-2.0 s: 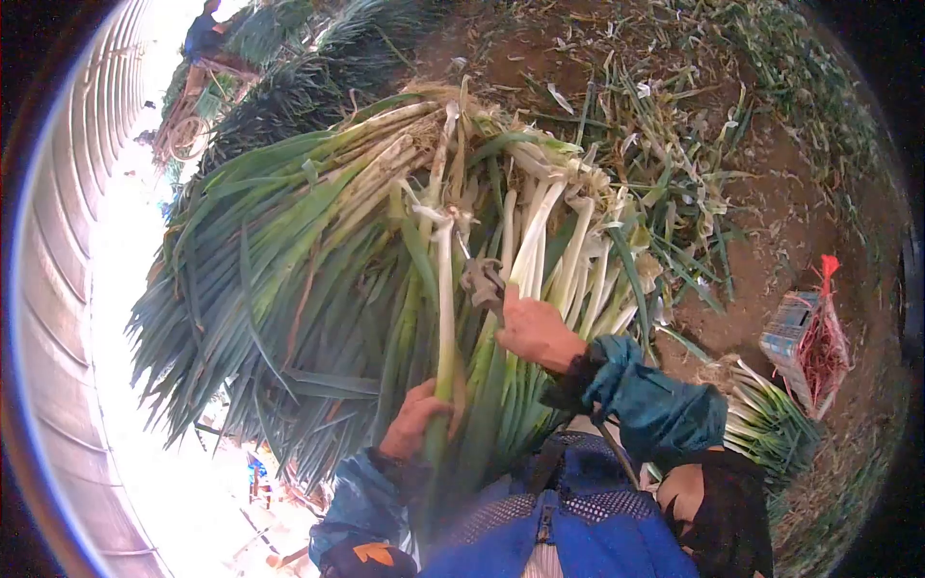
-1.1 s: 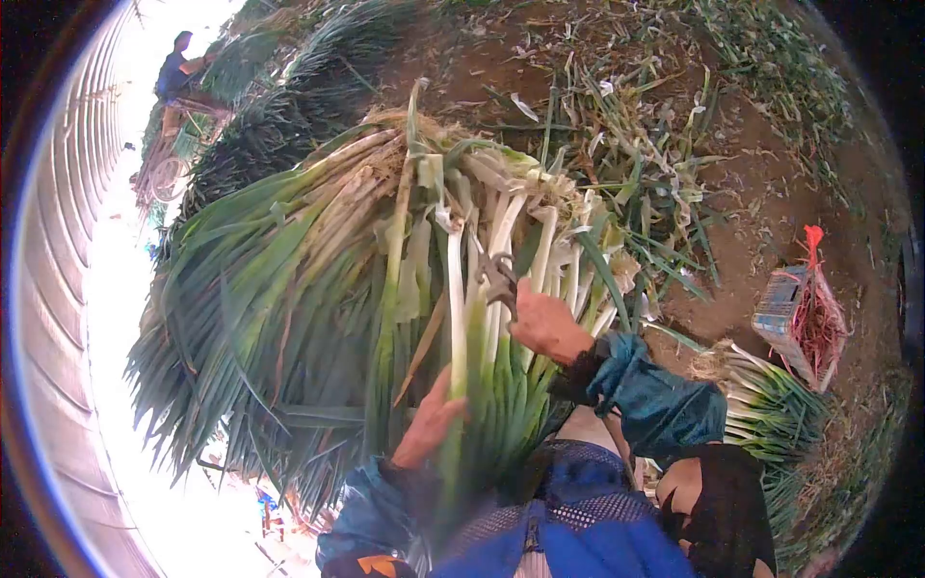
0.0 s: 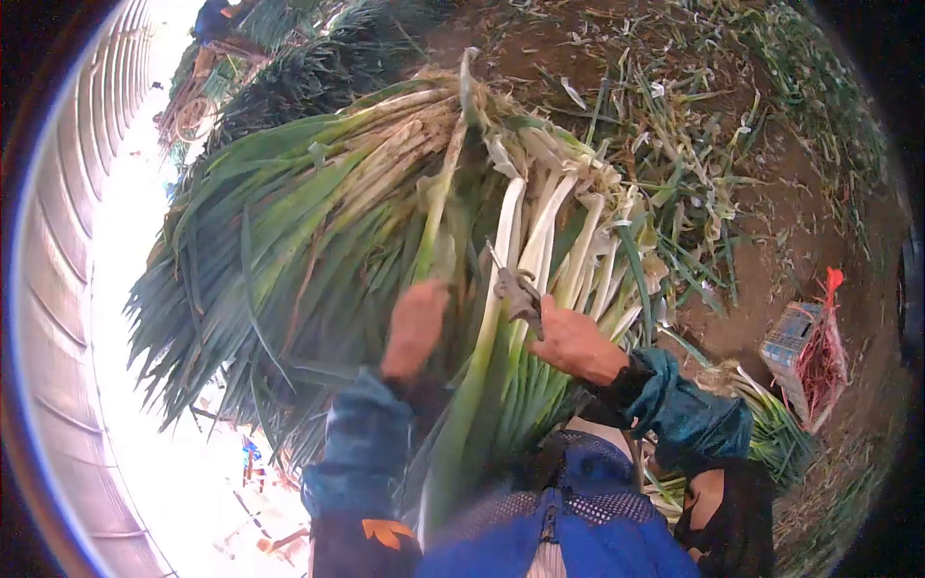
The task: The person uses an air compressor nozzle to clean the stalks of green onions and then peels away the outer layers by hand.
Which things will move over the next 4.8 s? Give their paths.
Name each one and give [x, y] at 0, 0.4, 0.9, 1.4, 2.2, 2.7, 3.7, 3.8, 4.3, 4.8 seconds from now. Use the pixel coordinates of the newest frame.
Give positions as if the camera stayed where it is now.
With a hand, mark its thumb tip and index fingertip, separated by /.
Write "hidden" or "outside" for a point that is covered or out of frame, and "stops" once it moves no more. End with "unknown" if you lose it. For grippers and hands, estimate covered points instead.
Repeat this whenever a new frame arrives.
air compressor nozzle: [517, 295] [496, 319] [477, 320] [467, 308] [470, 289] [474, 287] [545, 260] [549, 237] [519, 262] [524, 305]
long green onion: [425, 260] [426, 263] [418, 306] [398, 332] [431, 347] [434, 350] [484, 310] [485, 312] [483, 323] [449, 318]
left hand: [443, 298]/[441, 284] [427, 285]/[418, 276] [421, 346]/[412, 335] [404, 384]/[392, 359] [433, 422]/[428, 395] [439, 425]/[429, 395] [464, 388]/[468, 351] [466, 390]/[470, 356] [453, 399]/[462, 369] [274, 286]/[255, 256]
right hand: [536, 341]/[551, 309] [519, 373]/[533, 329] [505, 370]/[514, 336] [492, 354]/[502, 320] [488, 330]/[502, 305] [497, 334]/[511, 308] [557, 306]/[574, 282] [560, 282]/[575, 260] [539, 313]/[556, 284] [538, 359]/[557, 323]

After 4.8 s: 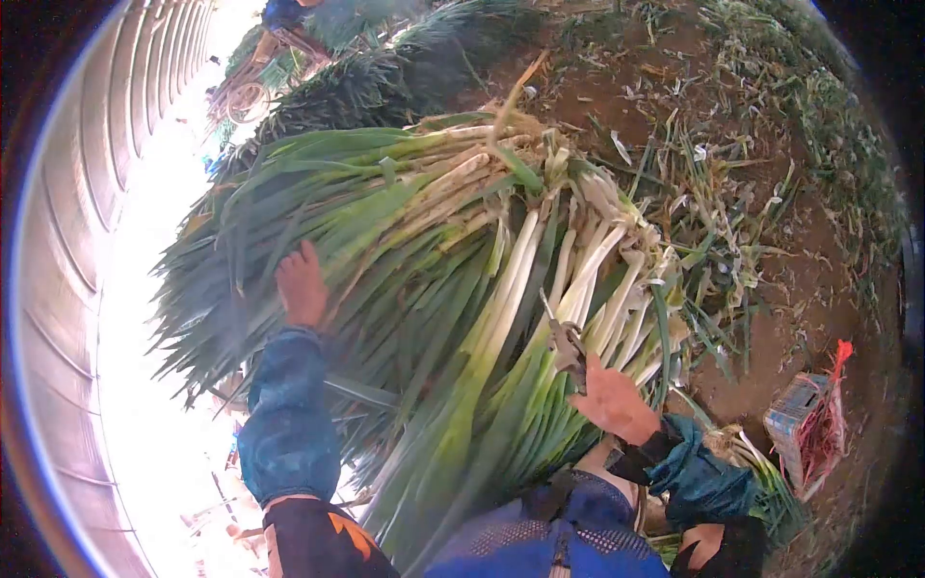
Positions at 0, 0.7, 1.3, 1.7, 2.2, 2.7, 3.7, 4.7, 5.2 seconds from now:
air compressor nozzle: [567, 347] [525, 342] [524, 357] [527, 324] [521, 365] [505, 339] [600, 309] [528, 380] [535, 383]
long green onion: [361, 238] [475, 293] [479, 302] [476, 338] [468, 347] [461, 378] [533, 358] stops
left hand: [319, 285]/[307, 251] [466, 345]/[454, 324] [476, 340]/[458, 324] [471, 395]/[457, 376] [466, 382]/[471, 369] [459, 431]/[455, 411] [510, 409]/[496, 392] [453, 308]/[443, 301] [434, 345]/[431, 325]
right hand: [573, 397]/[594, 367] [543, 394]/[556, 362] [533, 411]/[553, 370] [539, 370]/[552, 344] [539, 412]/[553, 382] [526, 389]/[541, 355] [594, 364]/[611, 340] [538, 430]/[559, 385] [548, 436]/[565, 397]

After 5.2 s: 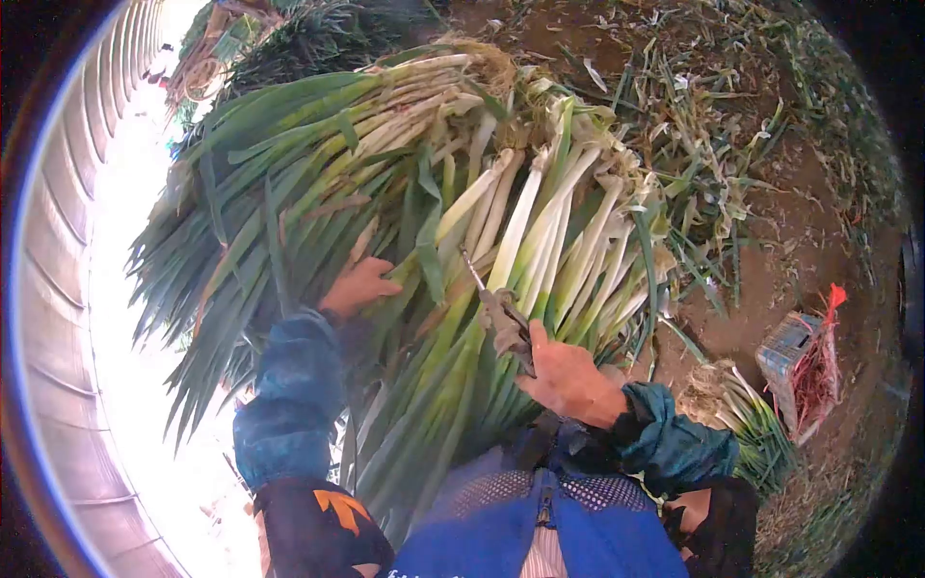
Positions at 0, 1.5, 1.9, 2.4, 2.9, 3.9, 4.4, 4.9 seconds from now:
air compressor nozzle: [506, 322] [496, 329] [493, 320] [489, 345] [501, 286] [491, 246] [552, 292] [644, 406]
long green onion: [421, 251] [435, 271] [438, 254] [433, 238] [420, 304] [424, 310] [454, 250] [507, 272]
left hand: [397, 290]/[394, 269] [426, 268]/[430, 264] [434, 287]/[422, 278] [425, 237]/[427, 225] [408, 329]/[414, 305] [410, 323]/[424, 312] [445, 264]/[456, 240] [485, 293]/[478, 262]
right hand: [524, 380]/[540, 336] [516, 385]/[532, 349] [523, 375]/[535, 340] [510, 400]/[529, 351] [516, 340]/[536, 306] [512, 295]/[524, 269] [564, 353]/[577, 319] [630, 434]/[646, 425]

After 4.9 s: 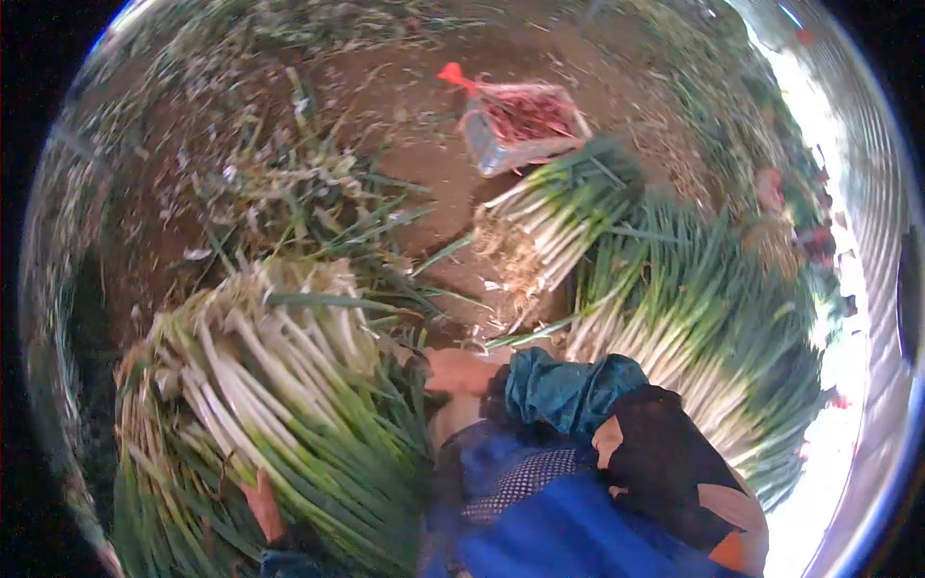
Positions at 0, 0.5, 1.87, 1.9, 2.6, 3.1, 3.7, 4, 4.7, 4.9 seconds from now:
small bunch of green onions: hidden hidden hidden hidden [344, 345] [344, 345] [344, 345] [344, 345] [339, 331] [318, 329]
left hand: [260, 474]/[245, 466] [344, 392]/[323, 375] [278, 454]/[247, 459] [277, 455]/[246, 459] [281, 457]/[240, 462] [281, 450]/[244, 454] [283, 458]/[245, 462] [282, 456]/[245, 458] [283, 463]/[245, 464] [278, 449]/[238, 448]
right hand: [429, 382]/[434, 359] [582, 411]/[583, 403] [515, 360]/[511, 345] [497, 359]/[492, 343] [355, 380]/[365, 371] [276, 158]/[271, 162] [319, 288]/[321, 294] [303, 188]/[305, 199] [359, 365]/[360, 357] [343, 371]/[346, 364]

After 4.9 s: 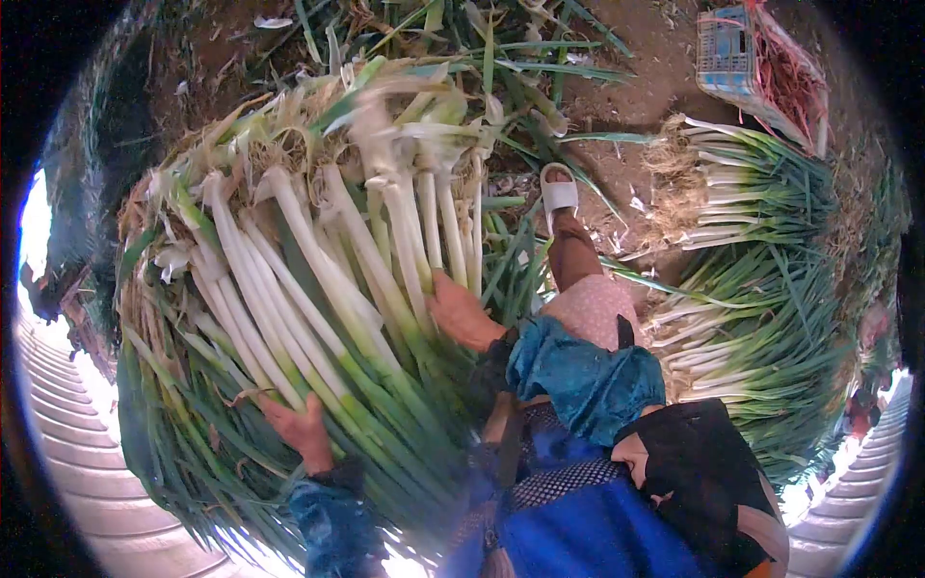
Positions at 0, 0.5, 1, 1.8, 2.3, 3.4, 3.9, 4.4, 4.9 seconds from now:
small bunch of green onions: [412, 260] [425, 265] [445, 260] [454, 253] [457, 247] [497, 251] [492, 264] [497, 251] [478, 257]
left hand: [308, 397]/[255, 390] [484, 321]/[477, 304] [470, 325]/[461, 322] [474, 295]/[468, 297] [474, 292]/[467, 299] [508, 310]/[493, 293] [504, 314]/[499, 301] [510, 304]/[501, 292] [496, 300]/[488, 298]
right hand: [428, 301]/[434, 285] [440, 288]/[440, 273] [478, 271]/[481, 258] [463, 241]/[469, 225] [460, 229]/[464, 214] [525, 228]/[521, 215] [514, 259]/[513, 248] [483, 121]/[493, 130] [536, 140]/[553, 100]

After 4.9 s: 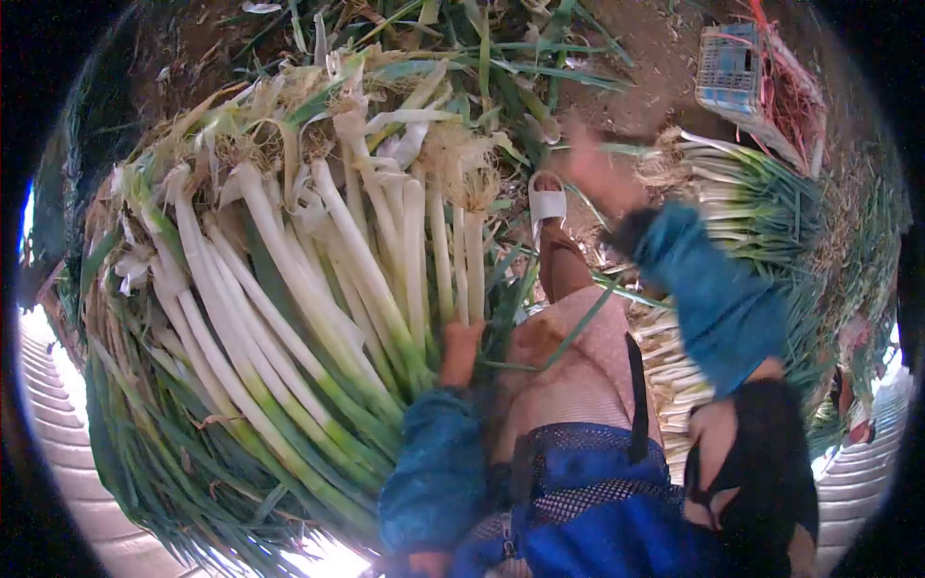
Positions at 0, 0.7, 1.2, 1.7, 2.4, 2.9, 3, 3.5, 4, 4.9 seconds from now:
small bunch of green onions: [468, 275] [448, 257] [430, 245] [439, 241] [436, 207] [442, 210] [426, 203] [450, 207] [454, 207] [466, 215]
handful of loose onion peels and leaves: hidden hidden hidden hidden [371, 72] [371, 72] [371, 72] [371, 72] [371, 72] outside
left hand: [483, 318]/[474, 315] [477, 326]/[451, 301] [417, 309]/[356, 284] [444, 287]/[375, 259] [462, 274]/[415, 248] [462, 272]/[413, 245] [460, 271]/[412, 246] [468, 274]/[418, 247] [477, 277]/[424, 247] [482, 278]/[438, 248]
right hand: [541, 149]/[562, 105] [430, 228]/[429, 219] [452, 227]/[443, 221] [469, 237]/[461, 223] [423, 134]/[412, 128] [417, 34]/[412, 34] [401, 125]/[411, 117] [390, 93]/[411, 56] outside unknown

